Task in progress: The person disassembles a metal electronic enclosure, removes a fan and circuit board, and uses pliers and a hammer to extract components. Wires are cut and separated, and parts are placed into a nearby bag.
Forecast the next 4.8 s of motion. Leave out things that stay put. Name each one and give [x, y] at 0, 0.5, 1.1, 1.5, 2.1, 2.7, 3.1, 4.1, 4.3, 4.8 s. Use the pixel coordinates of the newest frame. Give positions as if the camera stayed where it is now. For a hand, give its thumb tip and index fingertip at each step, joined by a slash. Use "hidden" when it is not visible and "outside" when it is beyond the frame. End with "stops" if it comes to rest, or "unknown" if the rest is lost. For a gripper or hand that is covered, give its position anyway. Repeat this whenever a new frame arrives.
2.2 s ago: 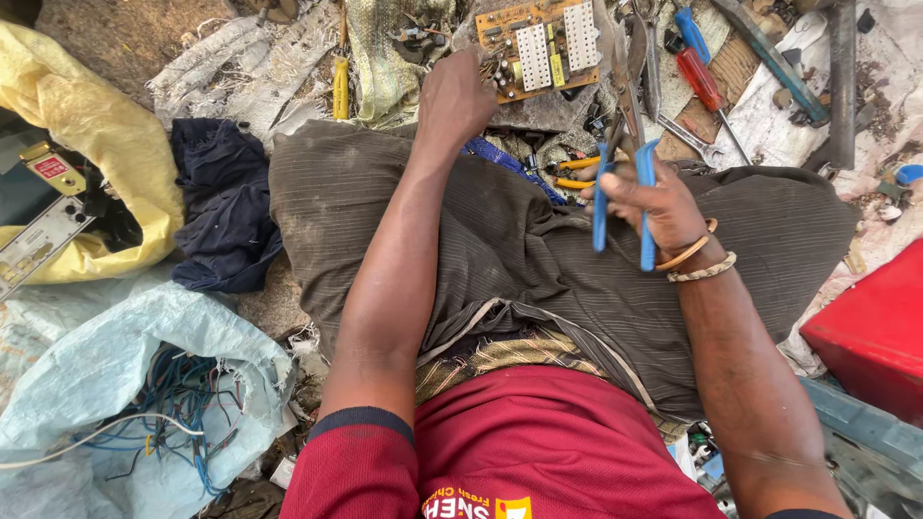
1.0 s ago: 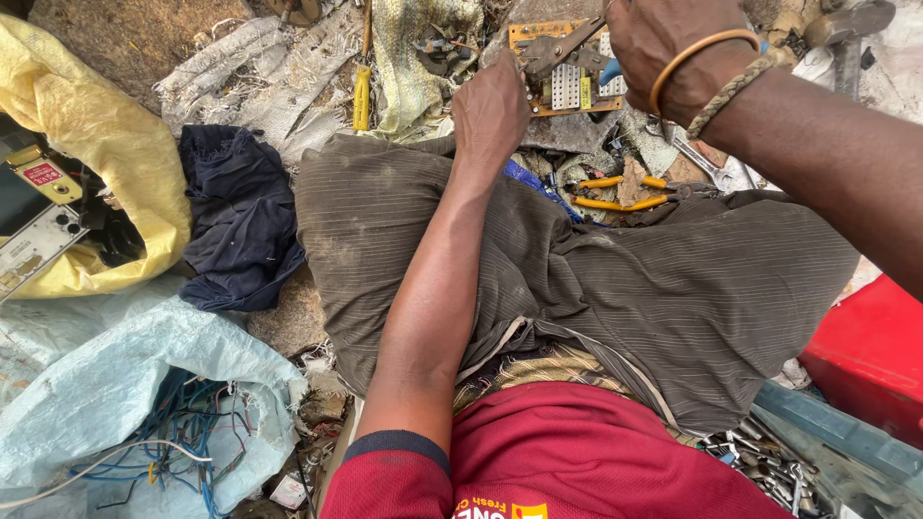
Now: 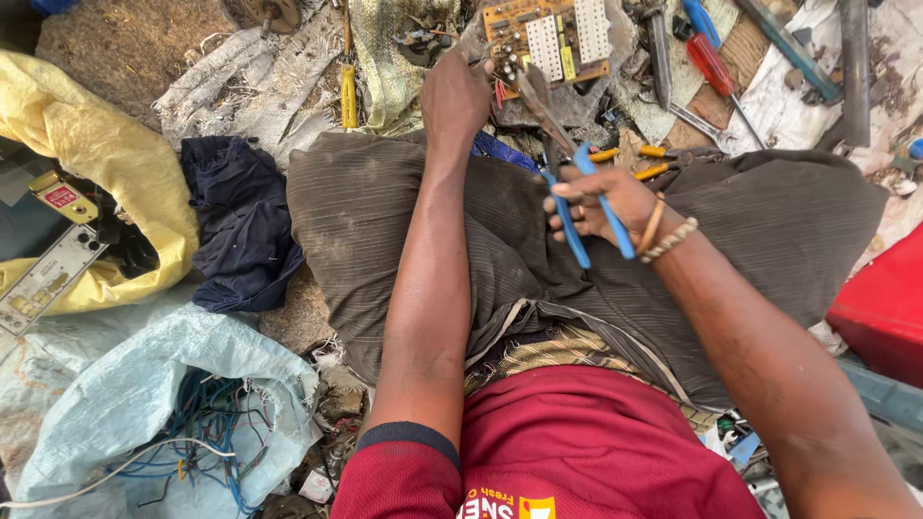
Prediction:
blue-handled metal snips: [564, 156] [569, 169] [542, 169] [542, 184] [530, 172] [538, 172] [542, 166] [536, 182] [538, 186] [535, 191]
brown circuit board: [545, 43] [548, 44] [550, 51] [547, 54] [542, 60] [558, 66] [553, 65] [559, 74] [558, 77] [548, 86]
bundle of multicolored wires: [490, 75] [492, 70] [494, 64] [487, 65] [493, 73] [500, 81] [491, 85] [498, 88] [496, 98] [480, 100]
pair of perforated aluminum heat sinks: [567, 39] [569, 41] [567, 50] [564, 50] [561, 57] [572, 64] [570, 64] [582, 71] [581, 77] [564, 87]
left hand: [488, 65]/[478, 65] [499, 89]/[478, 100] [499, 63]/[476, 100] [495, 73]/[473, 102] [482, 88]/[472, 116] [495, 88]/[495, 112] [495, 95]/[482, 122] [505, 96]/[494, 123] [506, 115]/[488, 136] [483, 116]/[461, 115]
right hand: [563, 186]/[555, 186] [569, 205]/[550, 201] [535, 191]/[509, 195] [535, 215]/[513, 216] [525, 194]/[503, 200] [537, 201]/[517, 200] [550, 191]/[532, 183] [529, 223]/[515, 216] [539, 228]/[513, 227] [538, 232]/[511, 237]

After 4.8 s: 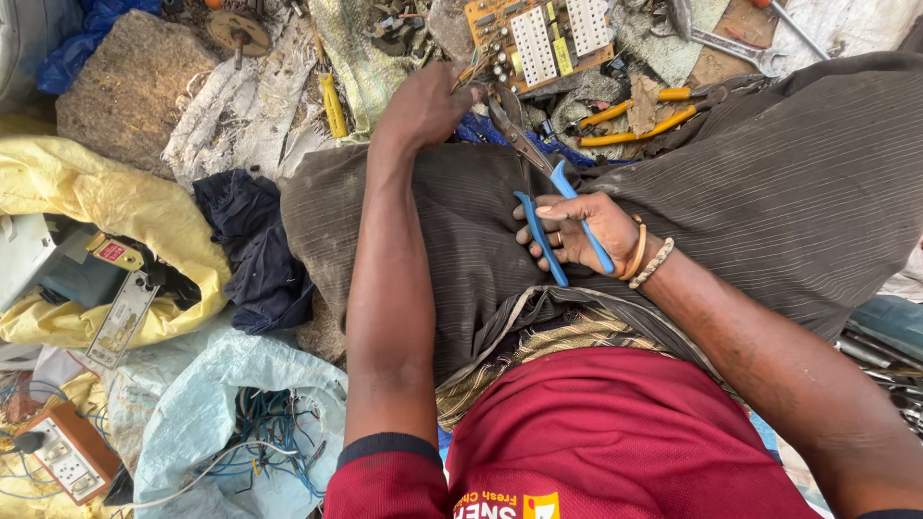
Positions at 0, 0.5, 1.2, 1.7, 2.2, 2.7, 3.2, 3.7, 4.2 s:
blue-handled metal snips: [538, 166] [523, 172] [518, 177] [519, 176] [527, 182] [512, 151] [517, 145] [511, 137] [588, 152]
brown circuit board: [541, 40] [539, 45] [541, 53] [544, 54] [533, 54] [517, 53] [513, 54] [530, 60] [535, 57]
bundle of multicolored wires: [469, 74] [469, 75] [480, 91] [480, 91] [450, 67] [446, 65] [443, 65] [463, 71] hidden
pair of perforated aluminum heat sinks: [560, 37] [559, 40] [573, 51] [575, 59] [550, 58] [537, 56] [533, 57] [549, 70] [548, 64]
left hand: [474, 91]/[454, 93] [478, 95]/[456, 92] [494, 111]/[457, 132] [498, 107]/[462, 134] [464, 69]/[446, 70] [451, 73]/[434, 68] [433, 66]/[432, 61] [446, 70]/[446, 78] [382, 23]/[376, 8]
right hand: [545, 210]/[519, 219] [530, 216]/[502, 224] [512, 206]/[498, 217] [515, 209]/[496, 214] [524, 220]/[510, 223] [517, 176]/[481, 196] [529, 168]/[495, 193] [518, 157]/[490, 180] [606, 179]/[556, 171]

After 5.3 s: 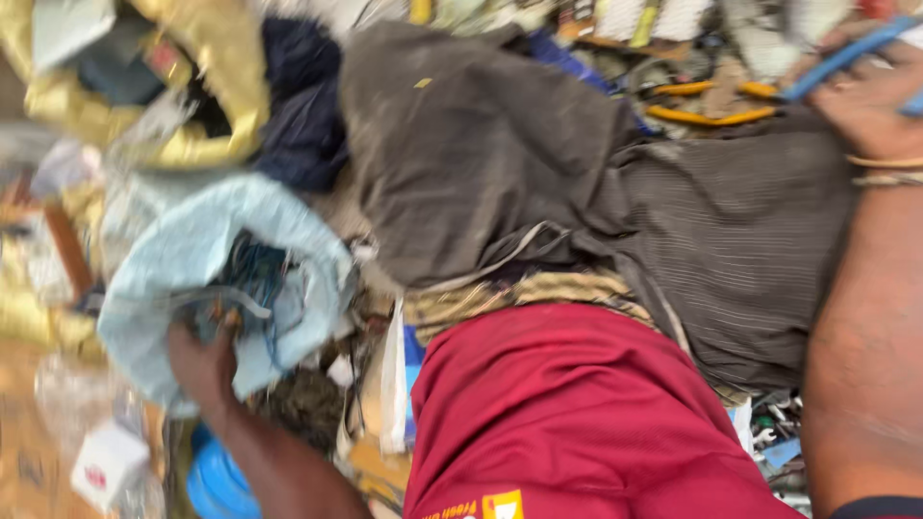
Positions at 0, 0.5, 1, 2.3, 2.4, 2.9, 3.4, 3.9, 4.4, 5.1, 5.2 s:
blue-handled metal snips: [865, 61] [849, 60] outside [823, 0] stops
brown circuit board: [627, 20] [627, 20] [627, 20] outside outside outside outside outside outside outside outside
bundle of multicolored wires: [219, 308] [216, 290] stops
pair of perforated aluminum heat sinks: [649, 17] [649, 17] [649, 17] [675, 10] [680, 13] outside outside outside outside outside outside
light blue woven sack: [224, 288] [222, 300] [209, 286] [221, 251] stops
left hand: [230, 317]/[191, 313] [346, 312]/[306, 302] [271, 326]/[261, 328] [614, 0]/[585, 26] outside outside outside outside outside outside outside
right hand: outside/[843, 22] outside/[832, 21] outside/[887, 4] outside outside outside outside outside/[753, 6] [772, 10]/[754, 46] outside/[733, 25] [677, 9]/[691, 46]

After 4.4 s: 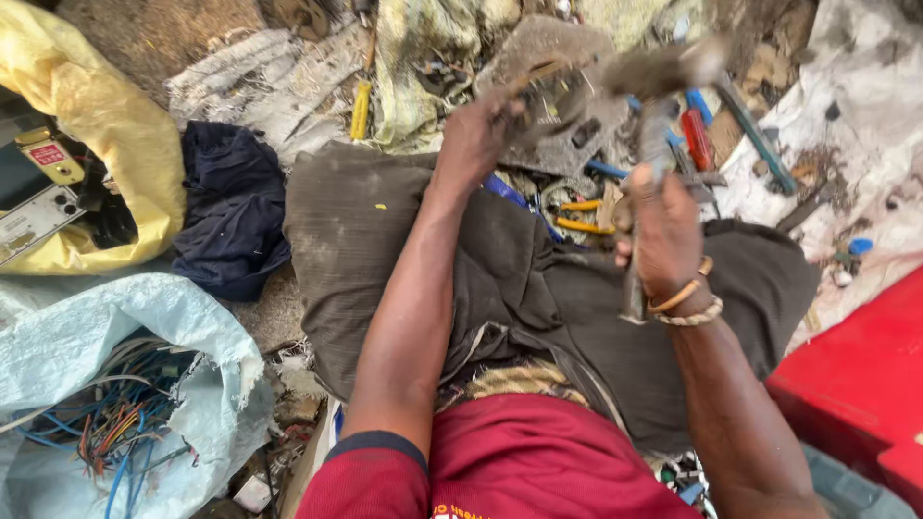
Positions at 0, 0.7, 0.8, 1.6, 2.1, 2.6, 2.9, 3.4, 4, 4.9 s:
brown circuit board: [541, 87] [549, 77] [549, 74] [541, 73] [536, 48] [551, 64] [547, 65] [554, 71] [553, 73] [543, 58]
metal-handled hammer: [653, 137] [680, 125] [588, 144] [664, 101] [651, 168] [655, 123] [808, 88] [848, 87] [621, 151] [849, 82]
left hand: [518, 107]/[520, 82] [514, 96]/[501, 109] [516, 93]/[502, 100] [502, 65]/[500, 74] [505, 66]/[481, 39] [519, 74]/[514, 59] [507, 69]/[503, 45] [516, 71]/[507, 77] [529, 75]/[514, 71] [502, 68]/[484, 62]
right hand: [646, 180]/[635, 198] [625, 176]/[622, 187] [582, 170]/[591, 192] [645, 160]/[641, 181] [646, 198]/[630, 218] [648, 128]/[637, 155] [724, 118]/[696, 136] [742, 122]/[708, 143] [644, 145]/[627, 179] [749, 102]/[711, 137]

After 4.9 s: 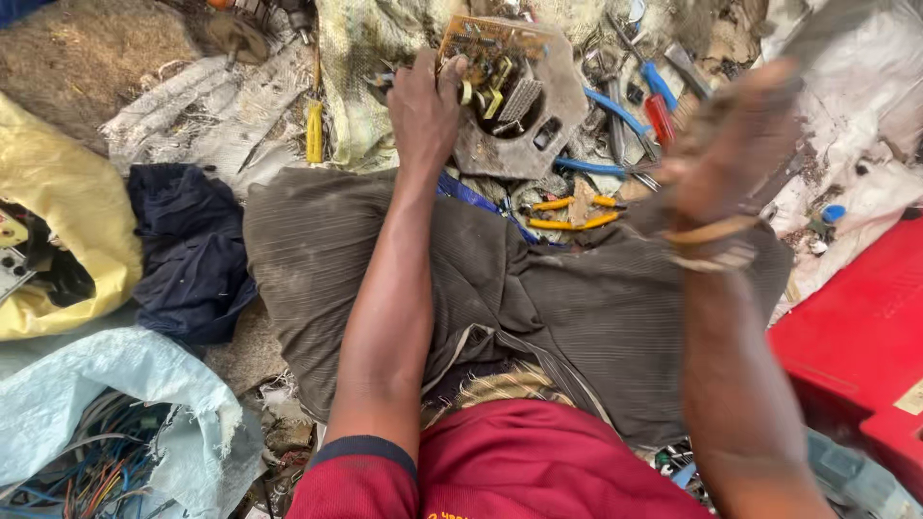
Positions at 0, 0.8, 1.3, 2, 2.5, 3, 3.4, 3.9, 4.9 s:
brown circuit board: [496, 55] [496, 51] [496, 55] [437, 42] [383, 37] [377, 32] [344, 28] [329, 42] [313, 11]
metal-handled hammer: [800, 58] [697, 102] [688, 105] [592, 216] [544, 257] stops
pair of perforated aluminum heat sinks: [516, 98] [518, 100] [516, 106] [499, 97] [504, 96] [560, 92] [588, 179] [517, 202] hidden
left hand: [455, 70]/[436, 65] [463, 62]/[443, 65] [464, 59]/[438, 55] [389, 44]/[400, 62] [347, 58]/[367, 76] [336, 51]/[355, 65] [305, 65]/[335, 81] [285, 84]/[312, 94] [267, 62]/[306, 72]
right hand: [699, 94]/[667, 129] [698, 142]/[668, 174] [695, 145]/[673, 170] [604, 205]/[579, 233] [517, 127]/[521, 71] [547, 126]/[582, 56] [615, 174]/[588, 160] [527, 225]/[520, 189] [544, 177]/[550, 146]

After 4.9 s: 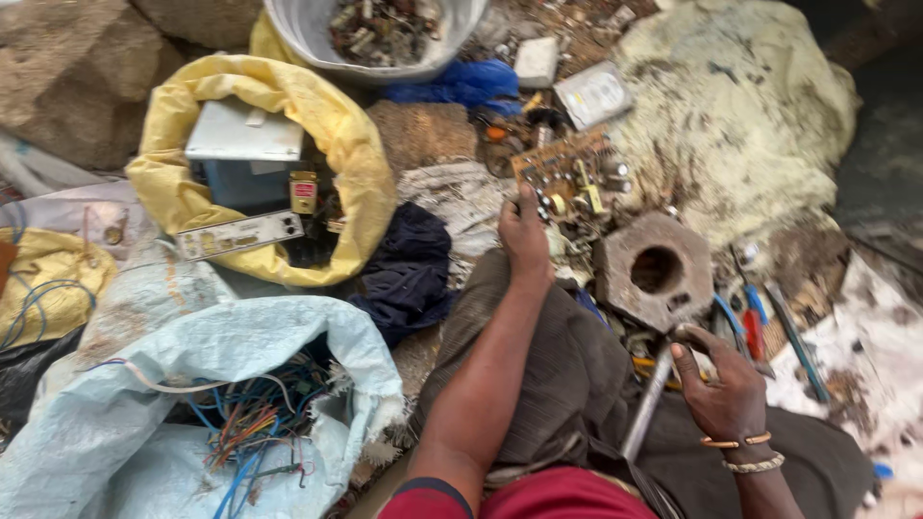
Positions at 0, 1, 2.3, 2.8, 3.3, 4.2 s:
brown circuit board: [570, 176] [679, 305] hidden hidden hidden hidden
metal-handled hammer: [653, 389] [653, 389] [653, 389] [656, 382] [679, 396] [756, 376]
left hand: [525, 189]/[536, 203] [598, 272]/[610, 284] [560, 211]/[582, 225] [548, 217]/[566, 226] [544, 224]/[559, 232] [636, 408]/[641, 404]
right hand: [680, 342]/[693, 321] [771, 338]/[738, 334] [654, 389]/[648, 376] [597, 421]/[621, 399] [647, 429]/[663, 397] [761, 416]/[757, 402]

